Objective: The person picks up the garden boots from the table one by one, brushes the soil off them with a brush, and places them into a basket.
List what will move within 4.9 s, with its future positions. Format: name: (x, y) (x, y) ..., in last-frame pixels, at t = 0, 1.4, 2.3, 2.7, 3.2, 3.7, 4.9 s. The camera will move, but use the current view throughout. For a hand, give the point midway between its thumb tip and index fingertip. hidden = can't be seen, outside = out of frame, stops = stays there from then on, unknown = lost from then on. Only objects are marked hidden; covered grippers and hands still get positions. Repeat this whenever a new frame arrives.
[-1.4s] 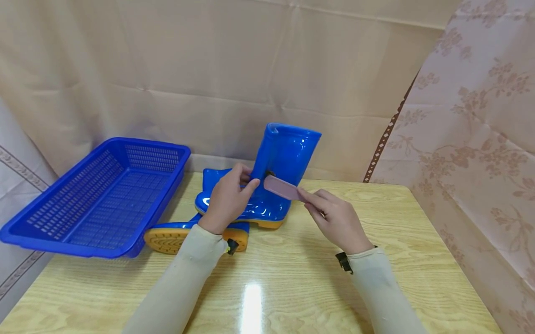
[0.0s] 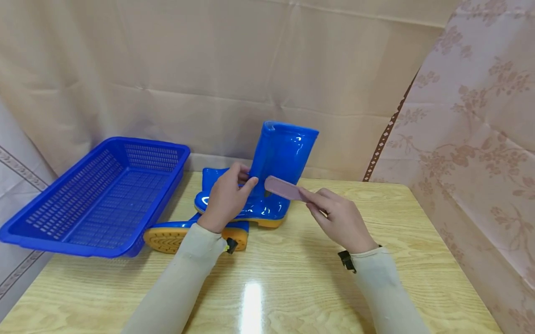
pink brush: (292, 192) (321, 171) (339, 166) (351, 162) (353, 163) (340, 167) (334, 170)
left hand: (255, 175) (259, 179) (259, 177) (263, 171) (256, 168) (252, 172) (270, 167)
right hand: (304, 198) (327, 195) (339, 183) (349, 179) (350, 180) (342, 183) (336, 186)

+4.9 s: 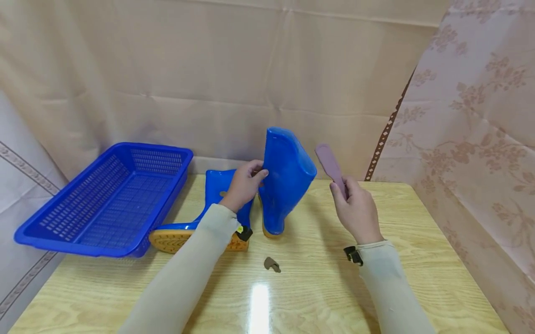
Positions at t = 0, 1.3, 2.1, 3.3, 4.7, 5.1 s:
blue rubber boot: (281, 184) (283, 168) (256, 170) (260, 175) stops
pink brush: (332, 170) (322, 175) (318, 176) (317, 172) (289, 169) (288, 169)
flat brown soil piece: hidden (297, 160) (263, 155) (266, 157) (266, 162) (267, 165)
left hand: (270, 168) (285, 189) (238, 170) (240, 169) (241, 169) (248, 172)
right hand: (334, 185) (327, 188) (323, 190) (322, 186) (300, 178) (298, 178)

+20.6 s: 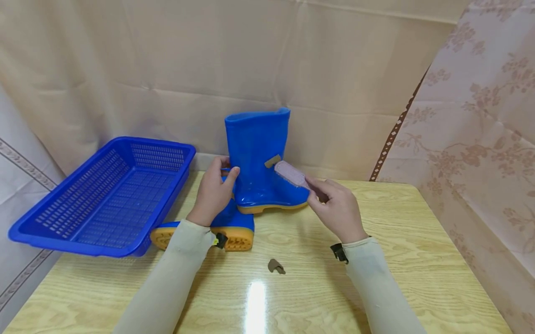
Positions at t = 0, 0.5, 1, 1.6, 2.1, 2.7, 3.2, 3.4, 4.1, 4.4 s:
pink brush: (298, 179) (301, 176) (295, 170) (301, 186) (306, 188) (304, 190) (311, 200) (315, 204) (333, 165) (322, 177)
flat brown soil piece: (273, 161) (272, 162) (275, 168) (278, 180) (284, 190) (287, 193) (292, 203) (295, 207) (300, 219) (300, 219)
right hand: (310, 185) (313, 182) (306, 180) (309, 190) (315, 193) (313, 195) (320, 204) (325, 207) (339, 187) (331, 197)

